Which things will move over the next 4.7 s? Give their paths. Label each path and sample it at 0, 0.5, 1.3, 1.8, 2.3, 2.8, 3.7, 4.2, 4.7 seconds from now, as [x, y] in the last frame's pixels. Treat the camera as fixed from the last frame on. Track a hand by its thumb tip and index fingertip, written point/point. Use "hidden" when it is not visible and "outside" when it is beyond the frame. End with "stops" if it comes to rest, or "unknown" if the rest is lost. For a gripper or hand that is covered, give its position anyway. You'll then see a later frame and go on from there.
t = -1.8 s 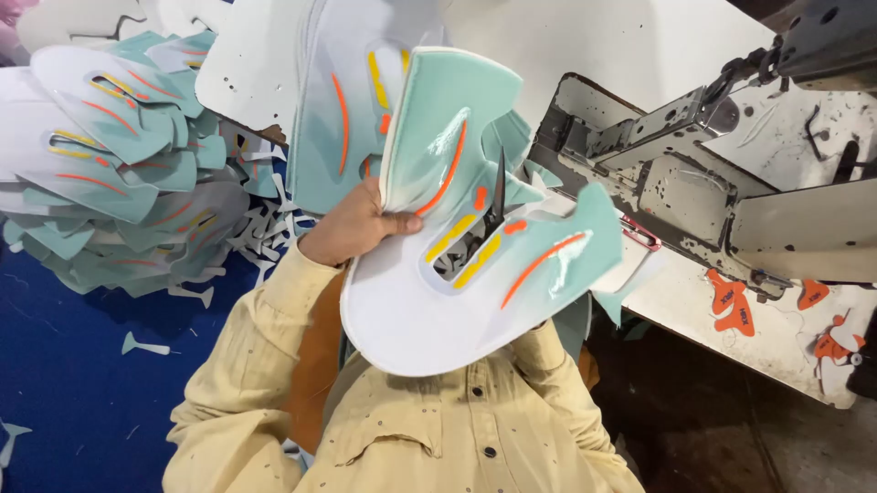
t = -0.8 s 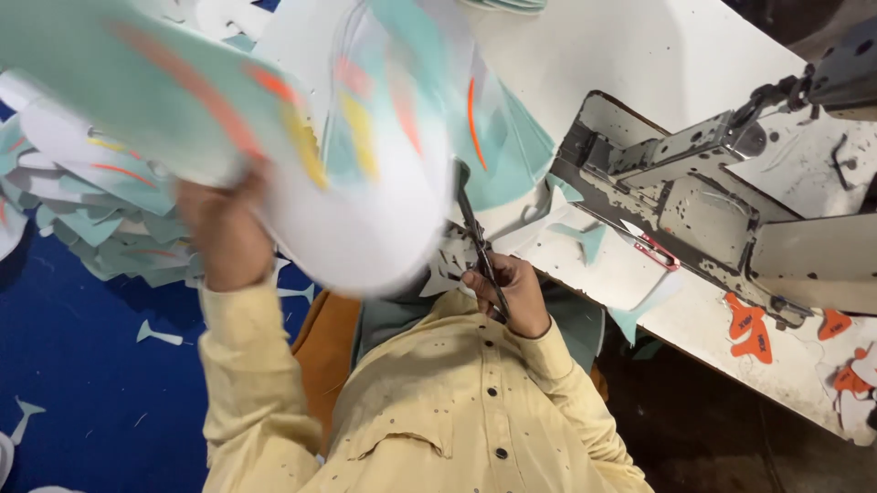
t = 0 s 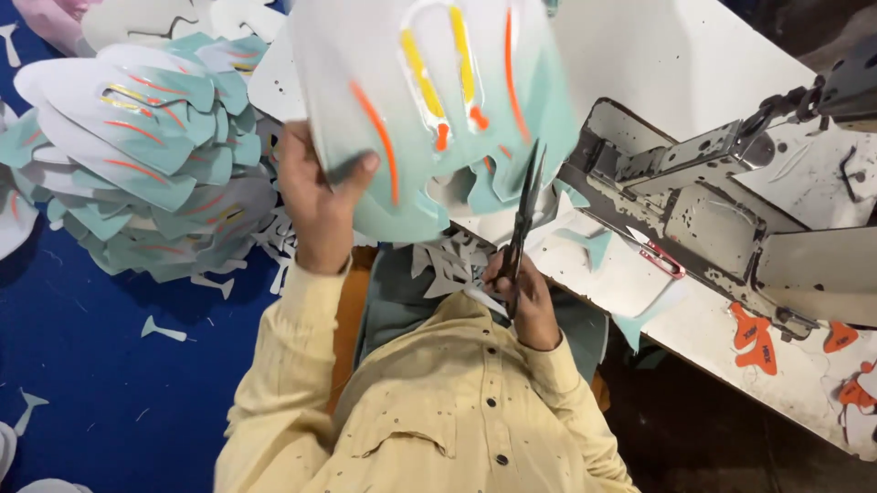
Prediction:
black scissors: [518, 236] [507, 310] [523, 249] [511, 249] [509, 246] [506, 251] [507, 258] [507, 261] [510, 250]
white and mint shoe upper: [443, 66] [443, 115] [485, 154] [499, 154] [493, 156] [494, 165] [510, 201] stops
left hand: [380, 159]/[341, 126] [424, 199]/[419, 183] [449, 211]/[452, 199] [432, 176]/[430, 147] [430, 180]/[429, 155] [433, 186]/[432, 155] [449, 182]/[444, 147] [452, 197]/[449, 167] [461, 170]/[456, 136]
right hand: [501, 279]/[495, 274] [491, 324]/[482, 301] [501, 276]/[492, 256] [501, 299]/[493, 292] [497, 299]/[501, 300] [489, 299]/[498, 309] [501, 301]/[484, 310] [486, 296]/[486, 302] [502, 291]/[494, 305]

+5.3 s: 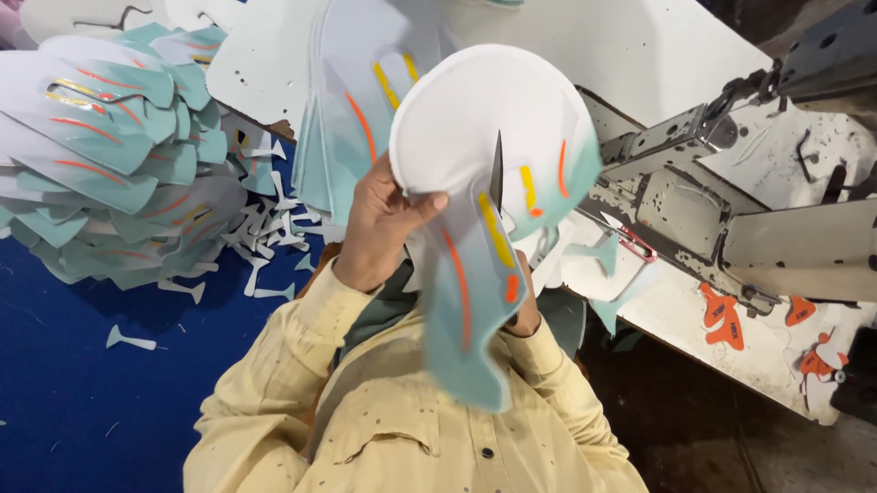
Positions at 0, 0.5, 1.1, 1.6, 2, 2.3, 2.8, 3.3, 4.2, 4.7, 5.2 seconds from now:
black scissors: [497, 185] [501, 165] [491, 185] [490, 188] [504, 181] [500, 176] [509, 201] [506, 212] [494, 221] [470, 225] [492, 226]
white and mint shoe upper: [511, 208] [528, 185] [536, 190] [531, 180] [511, 161] [504, 164] [518, 196] [517, 213] [458, 263] [136, 48] [116, 118]
white and mint shoe upper: [397, 81] [397, 81] [397, 81] [397, 81] [397, 81] [397, 81] [397, 81] [397, 81] [397, 81] [397, 81] [395, 100]
left hand: [444, 198]/[435, 152] [440, 217]/[435, 179] [433, 201]/[429, 155] [436, 205]/[434, 161] [459, 227]/[454, 185] [447, 189]/[448, 158] [461, 211]/[463, 184] [460, 221]/[469, 207] [419, 229]/[435, 199] [140, 137]/[116, 110] [389, 152]/[322, 99]
right hand: [477, 282]/[476, 256] [468, 275]/[464, 252] [471, 290]/[467, 284] [487, 289]/[479, 264] [498, 284]/[484, 253] [505, 280]/[482, 252] [515, 267]/[485, 244] [518, 269]/[486, 250] [492, 265]/[478, 254] [458, 265]/[464, 274] [476, 262]/[477, 274]

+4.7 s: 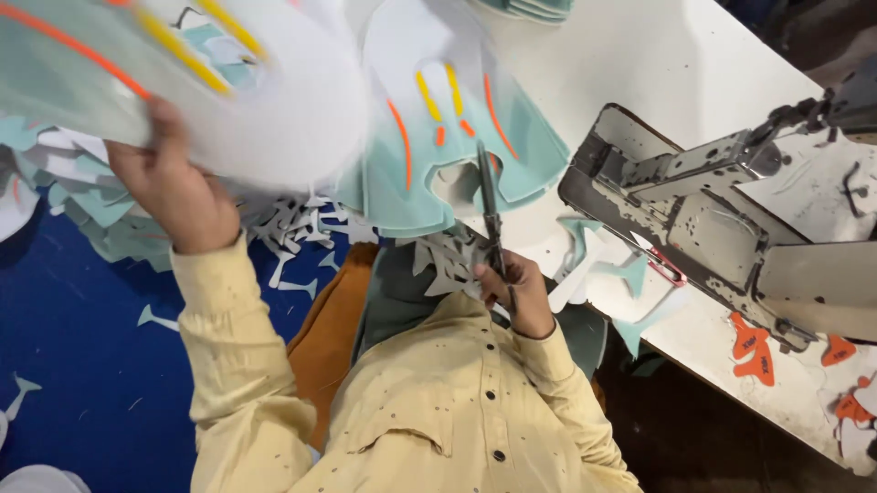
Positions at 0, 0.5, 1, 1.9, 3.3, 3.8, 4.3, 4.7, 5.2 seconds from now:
black scissors: [493, 230] [516, 232] [507, 200] [518, 236] [512, 245] [504, 238] [505, 242] [506, 241] [500, 238]
white and mint shoe upper: [206, 34] [179, 95] stops
white and mint shoe upper: [440, 93] [440, 99] [441, 71] [498, 134] [518, 155] [513, 159] [516, 181] [518, 183] [508, 182]
left hand: [194, 119]/[173, 91] [421, 152]/[361, 96] [396, 170]/[381, 130] [446, 202]/[449, 178] [441, 170]/[437, 130] [454, 149]/[447, 105] [459, 165]/[452, 131] [461, 170]/[455, 139] [458, 153]/[452, 121]
right hand: [479, 269]/[484, 278] [497, 266]/[497, 279] [489, 288]/[479, 272] [493, 286]/[501, 262] [493, 290]/[495, 300] [491, 280]/[485, 290] [492, 282]/[481, 287] [484, 281]/[482, 284] [491, 282]/[480, 299]

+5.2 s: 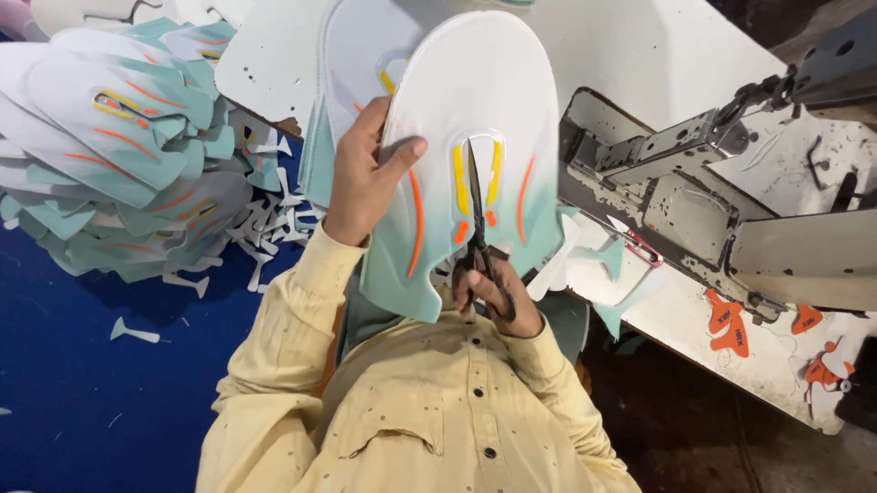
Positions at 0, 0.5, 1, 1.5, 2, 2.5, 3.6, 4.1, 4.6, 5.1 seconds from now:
black scissors: [480, 230] [493, 234] [495, 233] [497, 157] [499, 164] [511, 186] [511, 182] [501, 191] [505, 208] [506, 203]
white and mint shoe upper: [478, 177] [495, 199] [496, 214] [511, 194] [524, 186] [543, 199] [523, 164] [512, 180] [509, 206] [483, 242]
left hand: [428, 148]/[420, 115] [446, 169]/[439, 138] [445, 184]/[442, 161] [436, 182]/[428, 144] [437, 191]/[431, 150] [442, 195]/[435, 156] [468, 197]/[466, 178] [457, 208]/[458, 186] [452, 201]/[460, 185] [441, 208]/[445, 186]
right hand: [473, 277]/[465, 294] [479, 280]/[472, 273] [474, 278]/[471, 248] [478, 260]/[478, 230] [468, 265]/[461, 259] [481, 281]/[481, 276] [495, 254]/[487, 227] [509, 255]/[489, 229] [520, 264]/[487, 241] [513, 265]/[489, 245]

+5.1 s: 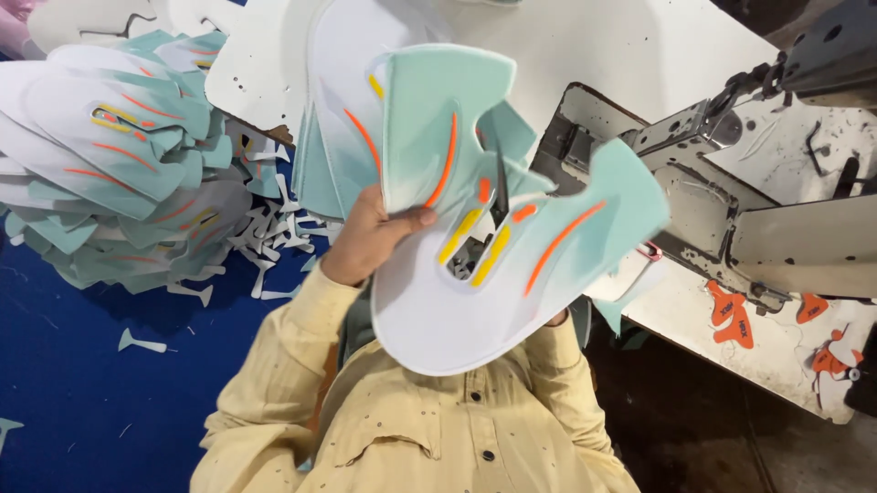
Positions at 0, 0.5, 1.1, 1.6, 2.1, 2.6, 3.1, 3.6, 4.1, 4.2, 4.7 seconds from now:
black scissors: [500, 205] [491, 211] [474, 211] [491, 208] [471, 174] [493, 204] [494, 230] [484, 240] [494, 232] [490, 235] [485, 241]
white and mint shoe upper: [474, 246] [457, 256] [6, 25] [71, 116] stops
white and mint shoe upper: [380, 89] [380, 89] [380, 89] [387, 98] [315, 87] [391, 127] [422, 152] [443, 155] [447, 152] [447, 152] [450, 170]
left hand: [432, 213]/[437, 191] [424, 222]/[432, 196] [288, 132]/[255, 100] [374, 131]/[312, 80] [346, 175]/[347, 153] [395, 194]/[395, 180] [407, 203]/[407, 181] [401, 178]/[391, 139] [408, 183]/[398, 154] [405, 181]/[397, 150] [410, 185]/[404, 157]
right hand: [508, 267]/[485, 249] [485, 261]/[477, 252] [461, 256]/[466, 265] [472, 252]/[473, 264] [465, 279]/[455, 274] [479, 292]/[473, 273] [478, 271]/[478, 273] [476, 294]/[467, 280] [487, 280]/[477, 269] [485, 283]/[479, 279] [475, 285]/[478, 288]

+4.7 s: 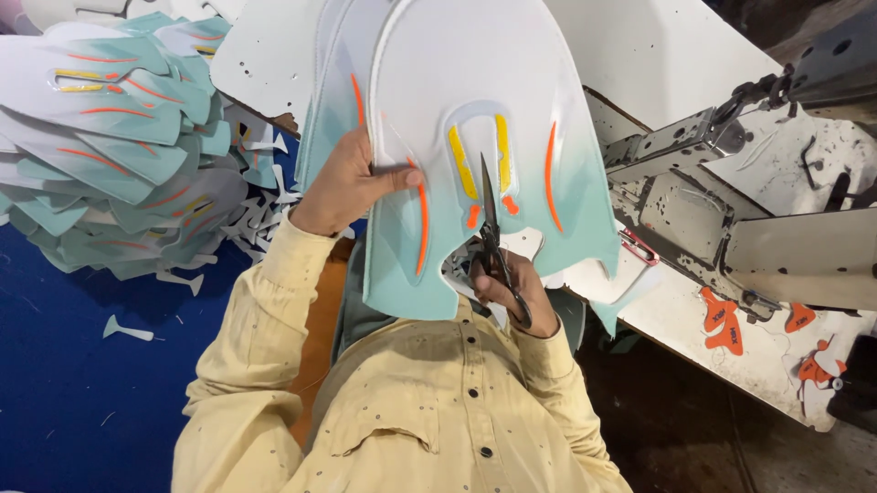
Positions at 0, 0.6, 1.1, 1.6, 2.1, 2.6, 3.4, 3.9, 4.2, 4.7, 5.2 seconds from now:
black scissors: [491, 236] [485, 228] [487, 234] [489, 231] [504, 190] [502, 172] [501, 187] [519, 183] [510, 171] [505, 182] [500, 184]
white and mint shoe upper: [482, 156] [479, 164] [489, 186] [488, 195] [510, 202] [526, 196] [532, 200] [554, 182] [528, 148] [513, 164] [505, 172]
left hand: [421, 175]/[416, 146] [426, 180]/[423, 151] [430, 166]/[424, 125] [433, 185]/[427, 135] [442, 179]/[443, 131] [446, 203]/[444, 158] [436, 193]/[433, 154] [462, 194]/[462, 160] [460, 199]/[464, 172] [464, 196]/[463, 180] [451, 185]/[455, 172]
right hand: [479, 279]/[481, 282] [470, 275]/[478, 282] [478, 278]/[466, 278] [474, 276]/[469, 277] [488, 276]/[491, 242] [470, 270]/[462, 253] [476, 273]/[471, 266] [483, 273]/[479, 266] [483, 269]/[479, 264] [504, 282]/[501, 277] [509, 287]/[506, 285]

